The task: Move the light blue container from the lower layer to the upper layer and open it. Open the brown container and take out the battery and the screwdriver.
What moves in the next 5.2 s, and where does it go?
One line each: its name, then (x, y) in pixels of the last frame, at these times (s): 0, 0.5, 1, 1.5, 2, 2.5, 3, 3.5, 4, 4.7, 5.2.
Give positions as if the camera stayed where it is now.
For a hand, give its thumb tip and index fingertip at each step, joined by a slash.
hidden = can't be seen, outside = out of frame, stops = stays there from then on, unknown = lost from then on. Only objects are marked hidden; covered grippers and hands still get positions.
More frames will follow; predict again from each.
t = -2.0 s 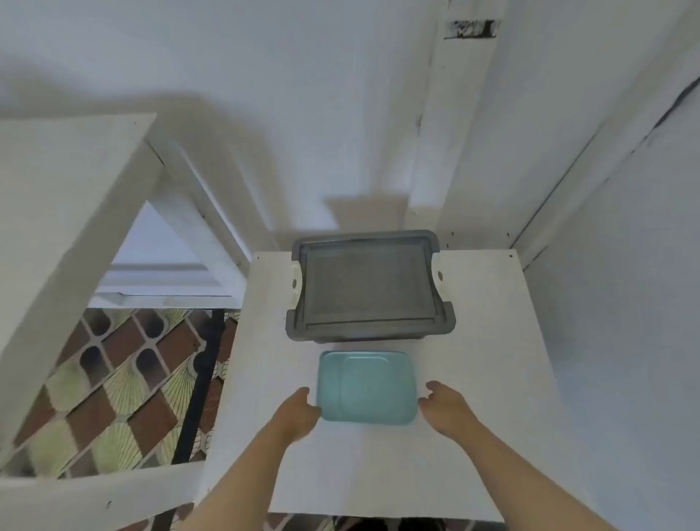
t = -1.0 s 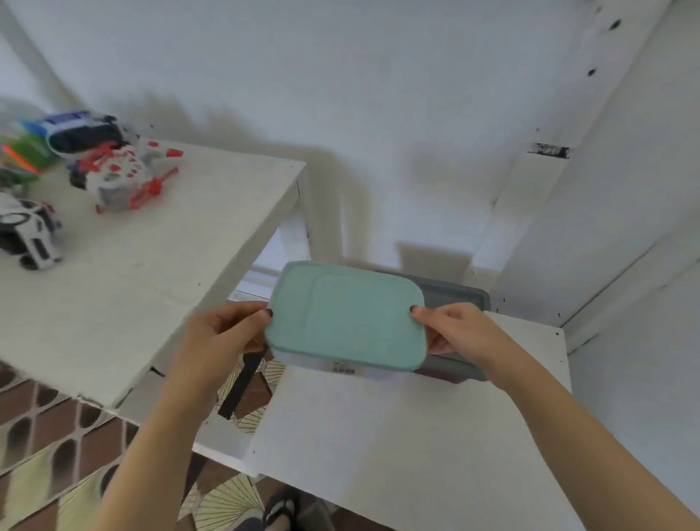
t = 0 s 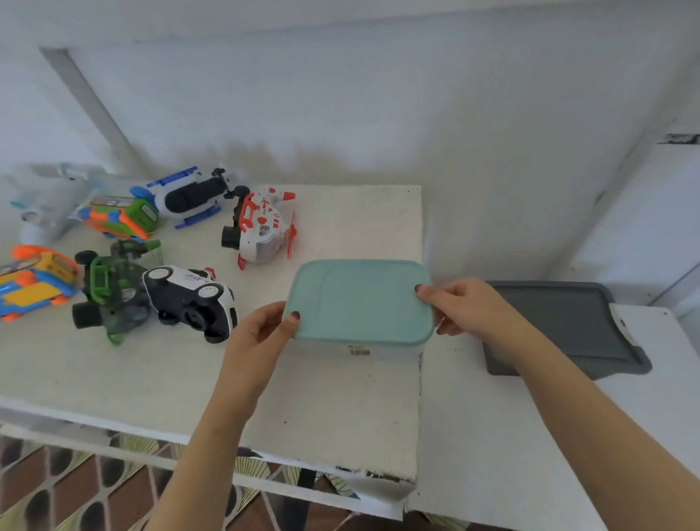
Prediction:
light blue lid: (360, 301) (361, 305) (359, 304) (355, 296) (389, 244) (497, 242) (403, 286) (330, 397) (339, 385) (340, 370) (322, 373)
clear plastic container: (359, 323) (358, 320) (356, 319) (356, 314) (354, 309) (354, 299) (354, 299) (354, 299) (350, 283) (346, 276) (351, 274)
left hand: (291, 315)/(297, 302) (333, 348)/(294, 284) (325, 344)/(282, 280) (331, 348)/(303, 286) (327, 343)/(296, 280) (321, 316)/(282, 265) (311, 294)/(320, 284) (257, 369)/(263, 357) (263, 355)/(263, 374) (270, 346)/(262, 336) (485, 311)/(484, 289)
right hand: (414, 286)/(424, 313) (297, 252)/(314, 260) (295, 251)/(302, 253) (298, 243)/(303, 237) (361, 155)/(379, 161) (510, 142)/(527, 153) (448, 224)/(441, 226) (418, 291)/(434, 344) (418, 284)/(415, 310) (408, 265)/(410, 299) (520, 321)/(523, 349)

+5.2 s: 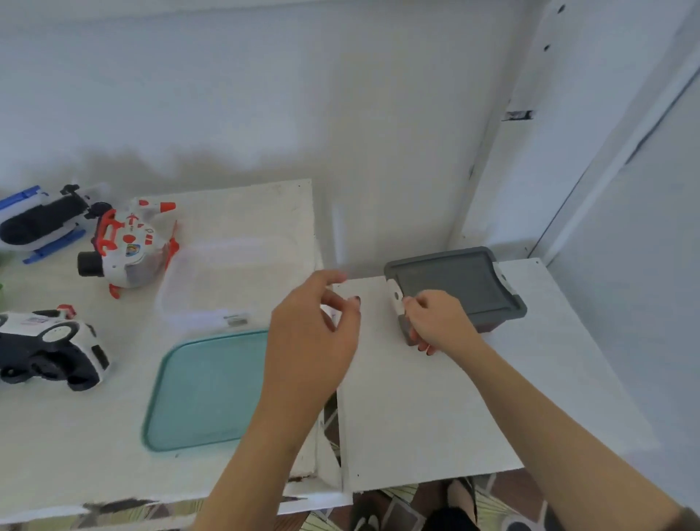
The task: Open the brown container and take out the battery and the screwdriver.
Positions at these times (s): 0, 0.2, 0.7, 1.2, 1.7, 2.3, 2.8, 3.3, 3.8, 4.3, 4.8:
gray box lid: (457, 287) (457, 287) (457, 287) (452, 292) (448, 296) (465, 350) (466, 417) stops
left hand: (356, 295)/(352, 275) (440, 311)/(437, 294) (408, 299)/(389, 294) (388, 304)/(398, 307) (403, 304)/(391, 301) (415, 375)/(410, 353) (425, 434)/(412, 416) (422, 304)/(419, 289) (415, 318)/(405, 313) (414, 311)/(403, 296) (434, 302)/(429, 295)
right hand: (407, 295)/(412, 320) (471, 306)/(471, 315) (506, 282)/(513, 283) (517, 285)/(518, 295) (510, 284)/(508, 284) (545, 353)/(541, 342) (546, 412)/(537, 403) (474, 288)/(467, 282) (448, 293)/(441, 282) (447, 288)/(456, 287) (436, 282)/(451, 286)

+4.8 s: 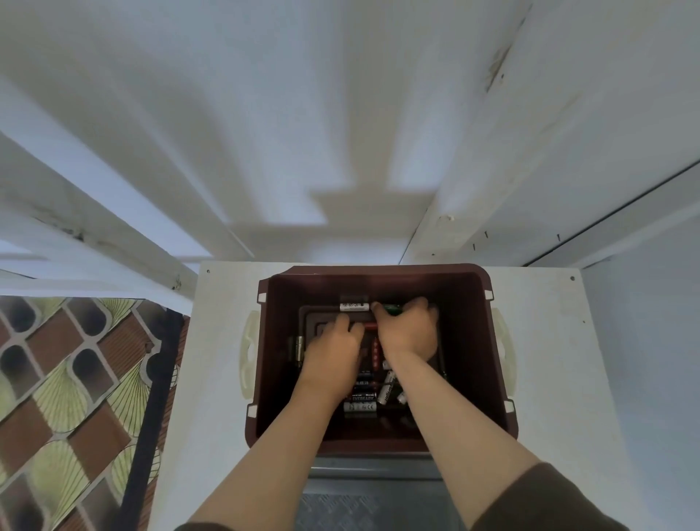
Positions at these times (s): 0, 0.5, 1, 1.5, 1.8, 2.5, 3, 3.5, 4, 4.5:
bunch of mixed-color batteries: (372, 381) (382, 388) (371, 392) (359, 385) (357, 379) (357, 372) (358, 368) (358, 351) (354, 347) (352, 348)
left hand: (359, 340)/(358, 320) (343, 380)/(338, 376) (327, 404)/(339, 386) (321, 403)/(338, 375) (323, 389)/(340, 364) (334, 392)/(337, 348) (343, 407)/(336, 346) (358, 407)/(333, 337) (335, 364)/(327, 331) (327, 350)/(326, 333)
right hand: (376, 300)/(402, 308) (401, 356)/(405, 332) (406, 399)/(372, 348) (376, 404)/(344, 343) (368, 414)/(348, 337) (383, 404)/(347, 331) (370, 383)/(355, 366) (370, 394)/(352, 337) (348, 365)/(359, 315) (351, 375)/(356, 334)

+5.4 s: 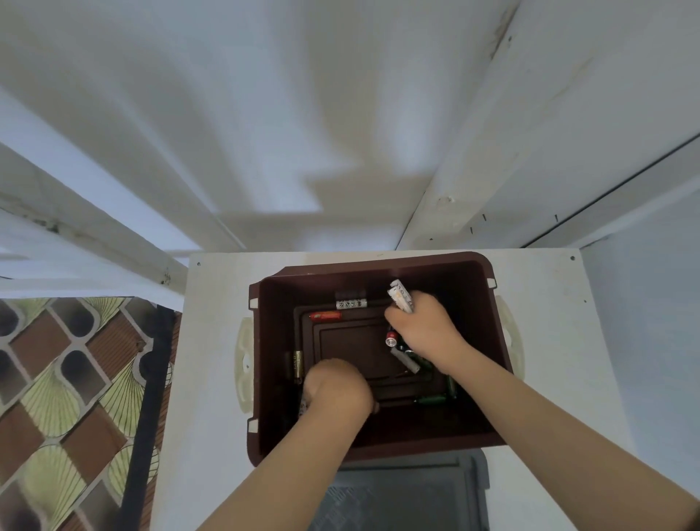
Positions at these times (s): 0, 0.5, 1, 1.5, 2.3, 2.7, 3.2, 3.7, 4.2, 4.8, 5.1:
bunch of mostly white batteries: (334, 389) (330, 391) (328, 397) (232, 389) hidden hidden hidden hidden hidden hidden hidden
bunch of mixed-color batteries: (400, 326) (406, 322) (416, 338) (342, 442) hidden hidden hidden hidden hidden hidden hidden
left hand: (374, 401)/(343, 385) (344, 390)/(344, 384) (333, 392)/(330, 403) (164, 397)/(194, 432) unknown
right hand: (389, 310)/(401, 317) (395, 313)/(401, 322) (399, 316)/(401, 326) (301, 381)/(306, 423) unknown

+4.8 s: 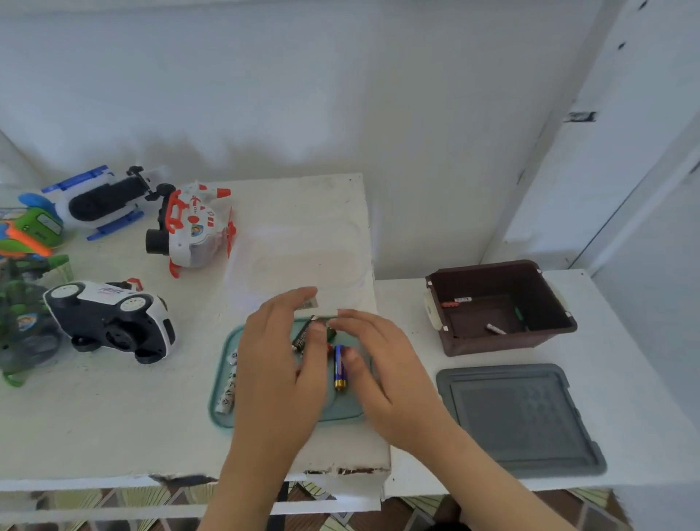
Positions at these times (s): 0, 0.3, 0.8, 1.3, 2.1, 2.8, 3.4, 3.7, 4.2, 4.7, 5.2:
red-handled screwdriver: (469, 345) (469, 345) (469, 345) (469, 345) (469, 345) (469, 345) (469, 345) (469, 345) (469, 345) (469, 345) (478, 326)
bunch of red, gold and white batteries: hidden hidden hidden hidden hidden hidden hidden hidden (471, 314) (456, 302) (454, 302)
bunch of white and green batteries: hidden hidden (510, 308) (493, 326) hidden hidden hidden (515, 314) (525, 299) (502, 317) (476, 298)
left hand: (314, 321)/(316, 285) (492, 288)/(505, 259) (465, 291)/(469, 284) (458, 324)/(459, 325) (454, 325)/(454, 319) (446, 315)/(441, 310) (474, 308)/(458, 304) (484, 299)/(470, 308) (477, 313)/(467, 312) (452, 300)/(447, 291) (457, 301)/(451, 301)
right hand: (344, 343)/(328, 318) (443, 320)/(439, 306) (530, 303)/(520, 295) (493, 324)/(496, 323) (515, 309)/(502, 295) (525, 321)/(518, 327) (520, 327)/(513, 331) (510, 318)/(517, 320) (509, 299)/(512, 295) (493, 320)/(500, 323) (461, 294)/(474, 301)

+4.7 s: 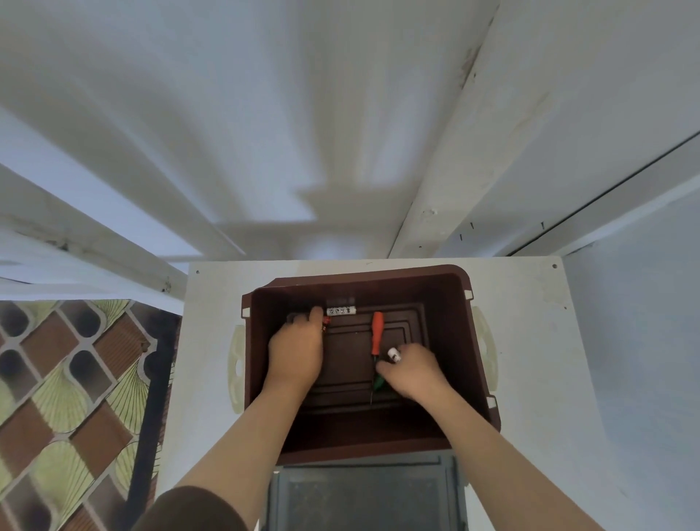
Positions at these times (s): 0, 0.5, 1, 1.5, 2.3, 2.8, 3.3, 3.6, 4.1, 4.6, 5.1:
red-handled screwdriver: (376, 335) (379, 328) (382, 321) (358, 337) (370, 388) outside hidden hidden hidden hidden hidden
bunch of red, gold and white batteries: (325, 321) (311, 329) (297, 340) (329, 321) (275, 365) outside hidden hidden hidden hidden hidden
bunch of white and green batteries: (394, 356) (362, 312) (354, 313) (371, 331) (385, 363) outside hidden hidden hidden hidden hidden
left hand: (316, 319)/(316, 297) (317, 330)/(309, 325) (308, 331)/(318, 339) (336, 318)/(315, 312) (286, 349)/(284, 384) outside unknown
right hand: (376, 362)/(384, 371) (334, 308)/(359, 315) (329, 307)/(338, 313) (360, 334)/(362, 318) (361, 371)/(380, 388) outside unknown

